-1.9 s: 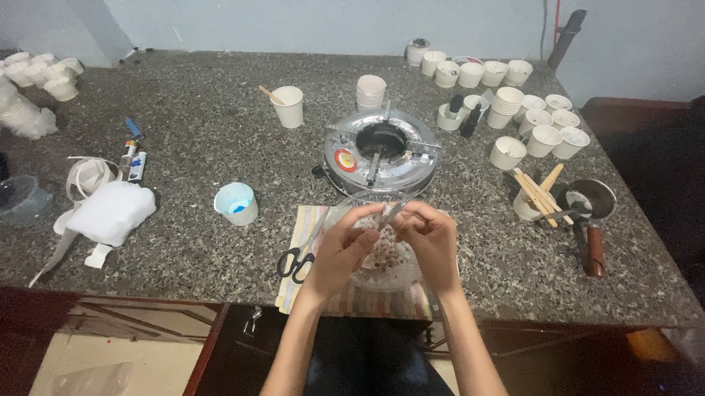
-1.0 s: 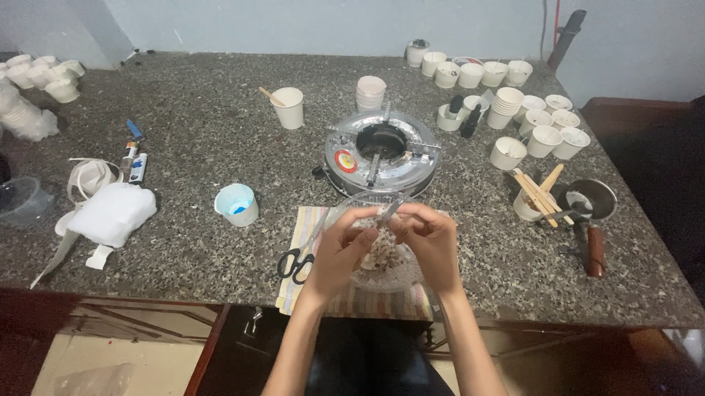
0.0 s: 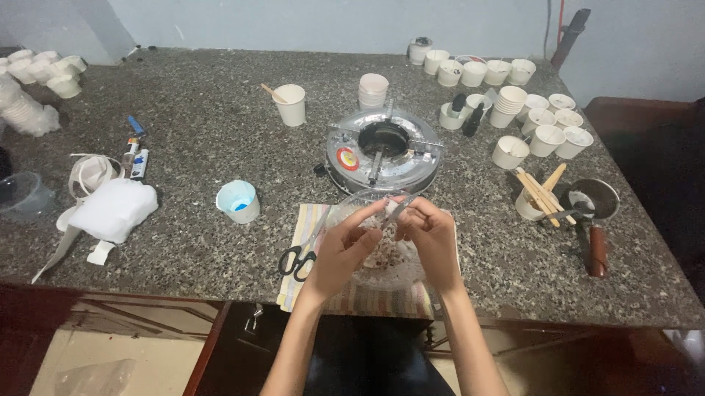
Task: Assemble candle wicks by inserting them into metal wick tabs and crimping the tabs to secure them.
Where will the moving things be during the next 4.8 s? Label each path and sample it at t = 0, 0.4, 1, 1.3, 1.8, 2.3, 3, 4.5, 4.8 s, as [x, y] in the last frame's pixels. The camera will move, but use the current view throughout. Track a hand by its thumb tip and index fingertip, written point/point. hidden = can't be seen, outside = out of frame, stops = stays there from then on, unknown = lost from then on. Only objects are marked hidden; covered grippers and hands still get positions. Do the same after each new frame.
yellow-handled knife: [389, 218] [389, 218] [392, 218] [392, 218] [390, 218] [388, 217] [384, 216] [363, 252] [366, 253]
small white wax piece: [393, 207] [394, 207] [394, 209] [394, 209] [393, 211] [393, 213] [391, 216] [412, 204] [414, 204]
left hand: [379, 227]/[387, 205] [379, 228]/[386, 207] [382, 232]/[388, 209] [382, 230]/[388, 209] [380, 228]/[387, 211] [378, 227]/[387, 211] [377, 223]/[382, 216] [371, 217]/[367, 212] [399, 226]/[384, 206]
right hand: [396, 212]/[390, 202] [395, 211]/[390, 206] [393, 213]/[390, 204] [394, 212]/[391, 205] [389, 216]/[388, 206] [390, 216]/[390, 208] [387, 222]/[389, 210] [406, 205]/[409, 201] [408, 203]/[410, 202]

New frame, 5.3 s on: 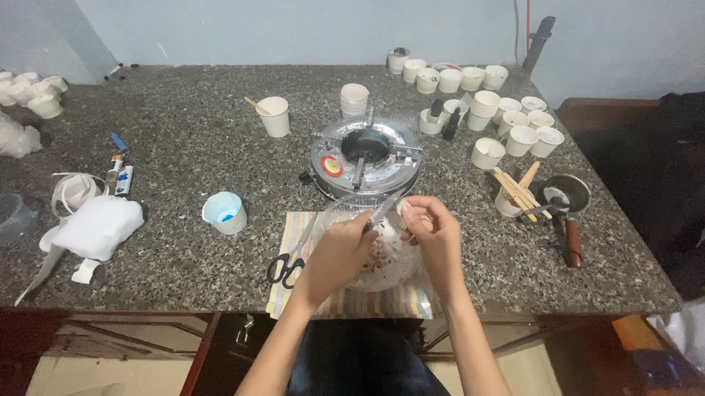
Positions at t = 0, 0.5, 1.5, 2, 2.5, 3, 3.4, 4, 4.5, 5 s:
small white wax piece: [403, 207] [394, 211] [390, 220] [387, 223] [386, 226] [385, 226] [382, 228] [388, 222] stops
left hand: [379, 231]/[377, 217] [366, 220]/[381, 213] [368, 240]/[380, 216] [370, 243]/[377, 218] [376, 241]/[380, 224] [373, 240]/[377, 225] [368, 236]/[373, 232] [367, 235]/[374, 223] [373, 243]/[380, 218] [373, 243]/[380, 219]
right hand: [402, 209]/[403, 202] [396, 213]/[389, 205] [386, 220]/[384, 219] [383, 225]/[383, 224] [380, 224]/[383, 224] [379, 225]/[380, 223] [375, 232]/[376, 226] [386, 223]/[381, 215] [384, 219]/[378, 217] [389, 222]/[382, 224]

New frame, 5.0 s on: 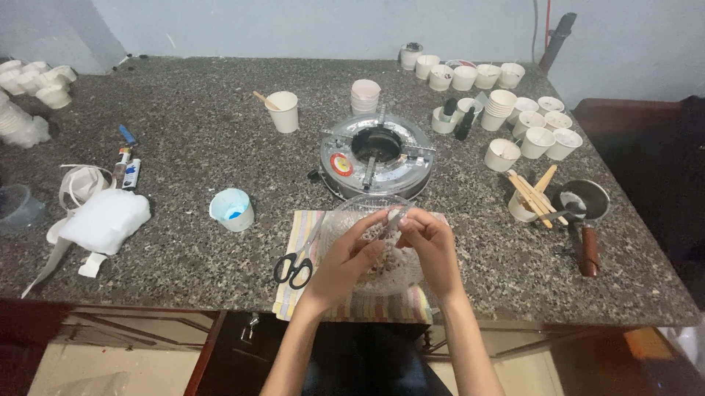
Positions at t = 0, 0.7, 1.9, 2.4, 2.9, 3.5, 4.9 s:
left hand: [383, 240]/[390, 215] [385, 239]/[391, 218] [377, 235]/[383, 217] [381, 242]/[389, 216] [382, 240]/[388, 221] [381, 236]/[383, 230] [383, 241]/[390, 221]
right hand: [398, 219]/[391, 220] [394, 215]/[388, 226] [392, 223]/[390, 212] [392, 221]/[390, 222] [386, 224]/[388, 225] [381, 231]/[382, 224] [389, 225]/[387, 225]

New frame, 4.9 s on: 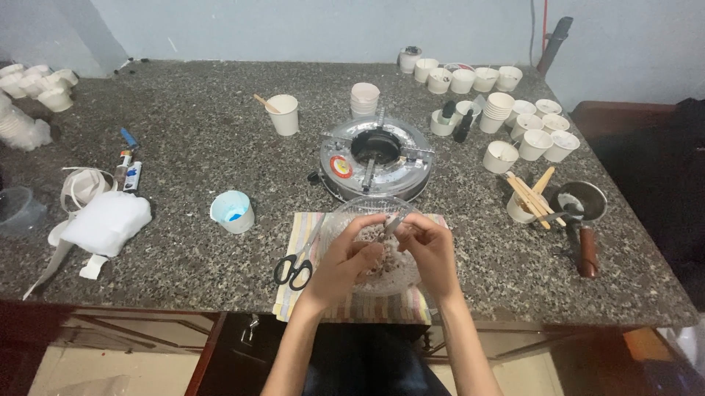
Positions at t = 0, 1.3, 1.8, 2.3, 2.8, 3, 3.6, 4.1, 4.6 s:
left hand: [383, 242]/[389, 222] [380, 235]/[379, 234] [375, 232]/[381, 227] [381, 240]/[388, 218] [382, 242]/[388, 216] [382, 242]/[388, 218] [383, 240]/[387, 226] [379, 239]/[382, 233] [382, 238]/[386, 225]
right hand: [389, 226]/[387, 227] [379, 232]/[381, 228] [384, 227]/[385, 218] [388, 224]/[388, 215] [387, 226]/[388, 217] [386, 229]/[390, 221] [378, 233]/[388, 226] [379, 236]/[389, 226] [385, 226]/[386, 218]

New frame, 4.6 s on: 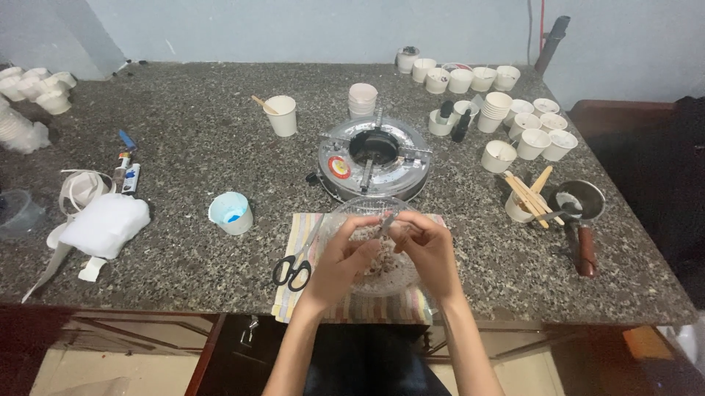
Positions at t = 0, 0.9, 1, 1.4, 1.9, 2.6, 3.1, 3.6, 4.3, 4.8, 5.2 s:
yellow-handled knife: [382, 229] [388, 231] [388, 231] [387, 232] [386, 231] [380, 225] [368, 226] [291, 274] hidden hidden hidden
small white wax piece: [389, 223] [392, 222] [391, 222] [390, 223] [391, 224] [394, 220] [403, 223] [403, 231] [453, 225] [501, 224] [498, 227]
clear plastic bowl of wax shavings: [377, 251] [377, 251] [377, 251] [377, 251] [377, 251] [377, 251] [377, 251] [369, 251] [413, 246] [457, 238] [452, 241]
left hand: [380, 239]/[384, 225] [382, 245]/[387, 219] [384, 244]/[388, 220] [385, 243]/[388, 222] [381, 241]/[386, 223] [376, 235]/[386, 216] [368, 231]/[362, 208] [351, 230]/[349, 231] [383, 223]/[383, 226] [418, 225]/[419, 224] [404, 244]/[416, 208]
right hand: [383, 226]/[384, 218] [389, 226]/[385, 220] [388, 227]/[386, 220] [388, 227]/[385, 221] [386, 231]/[385, 224] [390, 224]/[390, 215] [399, 228]/[402, 217] [398, 240]/[401, 226] [446, 234]/[449, 221] [496, 226]/[503, 217] [491, 229]/[497, 219]

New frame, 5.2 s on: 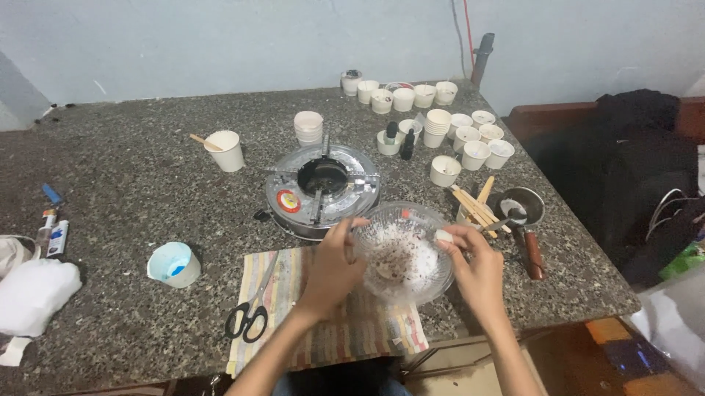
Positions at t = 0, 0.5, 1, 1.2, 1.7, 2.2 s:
yellow-handled knife: hidden [277, 277] [222, 322] [234, 307] [258, 278] [262, 258]
small white wax piece: [444, 236] [393, 260] [408, 242] [409, 220] [393, 202] [362, 177]
clear plastic bowl of wax shavings: [404, 255] [348, 281] stops
round silver portable gas stove: [323, 188] [323, 188] [323, 188] [323, 188] [317, 190] [283, 181]
left hand: [359, 265]/[368, 227] [301, 291]/[303, 254] [313, 279]/[322, 254] [301, 267]/[307, 245] [280, 252]/[266, 241] [273, 252]/[267, 243]
right hand: [438, 239]/[443, 229] [391, 269]/[390, 257] [408, 245]/[406, 239] [410, 219]/[404, 217] [400, 198]/[389, 205] [363, 171]/[354, 176]

